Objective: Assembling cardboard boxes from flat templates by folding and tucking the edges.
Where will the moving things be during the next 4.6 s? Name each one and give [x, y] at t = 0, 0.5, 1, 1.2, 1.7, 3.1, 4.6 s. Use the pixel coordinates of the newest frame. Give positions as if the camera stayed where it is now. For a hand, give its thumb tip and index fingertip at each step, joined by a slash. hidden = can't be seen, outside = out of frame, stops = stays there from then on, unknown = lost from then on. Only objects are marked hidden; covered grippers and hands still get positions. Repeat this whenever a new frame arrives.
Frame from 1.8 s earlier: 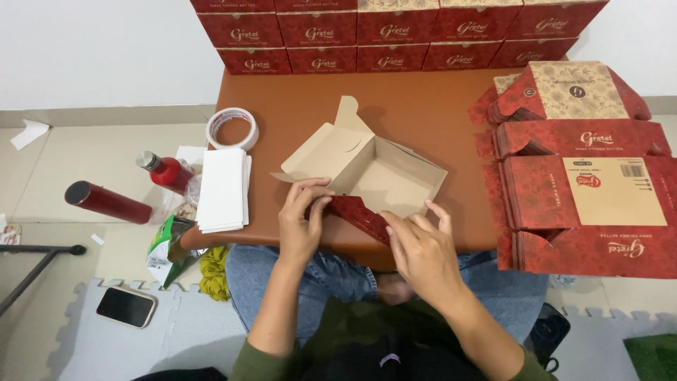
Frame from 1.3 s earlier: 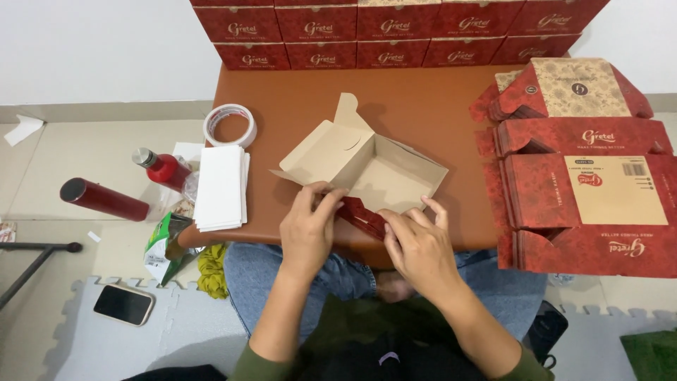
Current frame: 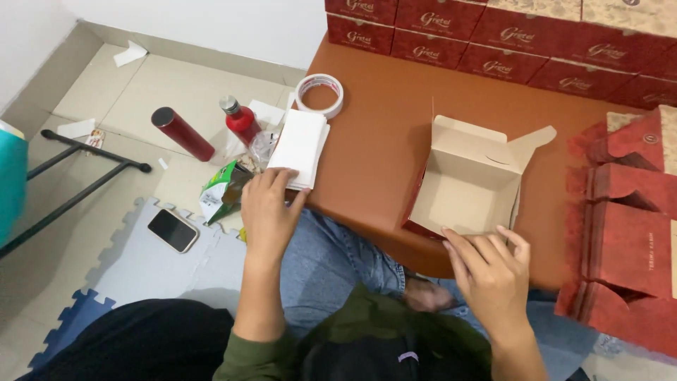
red and tan cardboard box: [469, 185] [467, 185] [477, 186] [477, 186] [477, 186] [469, 189] [475, 214]
white paper sheet: [296, 146] [294, 141] [371, 183] [444, 281] [469, 225] [464, 208] hidden
left hand: [305, 191]/[294, 174] [296, 178]/[293, 175] [352, 218]/[357, 210] [415, 280]/[422, 271] [434, 213]/[431, 201] [450, 143]/[449, 128] [418, 214]/[432, 166]
right hand: [454, 243]/[449, 229] [446, 242]/[441, 228] [437, 251]/[468, 216] [439, 281]/[449, 237] [496, 245]/[511, 232] [558, 143]/[584, 115] [523, 242]/[528, 202]

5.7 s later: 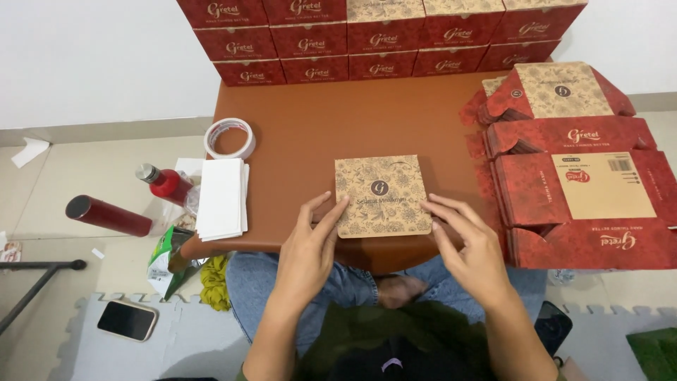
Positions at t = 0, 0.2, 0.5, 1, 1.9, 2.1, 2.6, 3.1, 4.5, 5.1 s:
red and tan cardboard box: [381, 197] [381, 194] [380, 194] [378, 193] [390, 186] [392, 185] [386, 188] [381, 193] outside outside
left hand: [333, 228]/[349, 198] [334, 240]/[337, 200] [344, 230]/[337, 206] [340, 228]/[325, 204] [345, 216]/[316, 196] [351, 216]/[349, 208] [354, 226]/[350, 216] [350, 228]/[349, 222] [387, 54]/[359, 12] [390, 214]/[379, 182]
right hand: [437, 227]/[420, 204] [437, 227]/[431, 210] [426, 227]/[424, 218] [421, 227]/[421, 217] [425, 221]/[427, 214] [425, 220]/[428, 208] [422, 225]/[422, 216] [423, 227]/[419, 230] outside [396, 203]/[397, 172]

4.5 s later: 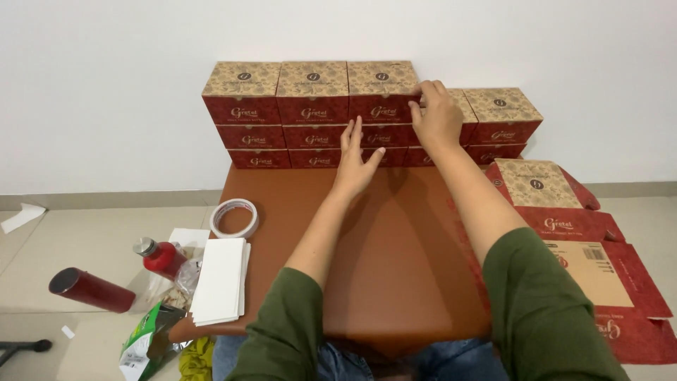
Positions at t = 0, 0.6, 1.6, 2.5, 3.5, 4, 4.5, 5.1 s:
red and tan cardboard box: [383, 90] [387, 109] stops
flat red cardboard box template: [571, 249] [571, 249] [571, 249] [570, 240] [395, 223] [375, 249] [374, 240] [377, 238]
left hand: [381, 150]/[358, 117] [384, 290]/[373, 258] [499, 304]/[477, 248] [507, 311]/[479, 249] [426, 369]/[394, 252] [340, 327]/[349, 310] [332, 284]/[317, 270] [322, 283]/[334, 268]
right hand: [417, 104]/[416, 96] [390, 279]/[391, 249] [512, 336]/[521, 298] [556, 332]/[549, 298] [497, 273]/[505, 246] [435, 320]/[478, 285] [424, 290]/[436, 270] [338, 309]/[344, 277]

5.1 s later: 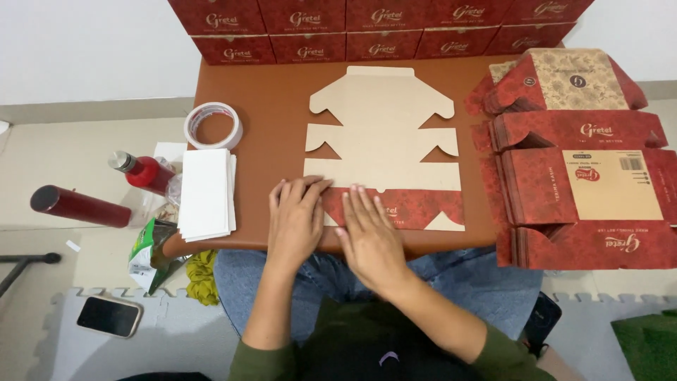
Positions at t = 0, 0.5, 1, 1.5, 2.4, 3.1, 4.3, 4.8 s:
flat red cardboard box template: [382, 151] [381, 149] [382, 150] [382, 153] [376, 185] [378, 178] stops
left hand: [319, 202]/[332, 186] [319, 202]/[328, 190] [309, 205]/[331, 192] [339, 211]/[334, 186] [298, 267]/[324, 227] [318, 196]/[303, 191] [309, 192]/[299, 181] [310, 192]/[299, 188]
right hand: [337, 229]/[344, 195] [407, 235]/[412, 203] [338, 229]/[343, 196] [404, 239]/[422, 196] [459, 261]/[433, 230] [435, 199]/[442, 172] [373, 241]/[381, 208] [347, 236]/[344, 206]

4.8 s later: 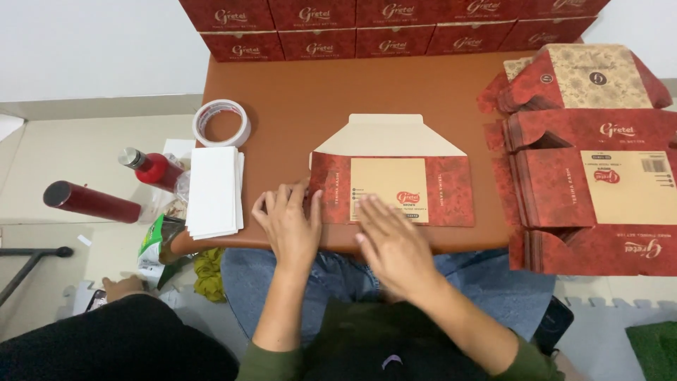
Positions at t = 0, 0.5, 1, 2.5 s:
flat red cardboard box template: [389, 175] [382, 187] [382, 192] [374, 192]
left hand: [321, 193]/[310, 189] [315, 175]/[307, 162] [369, 144]/[373, 122] [386, 217]/[382, 180]
right hand: [359, 237]/[356, 207] [424, 206]/[427, 185] [393, 238]/[435, 199] [408, 197]/[420, 172]

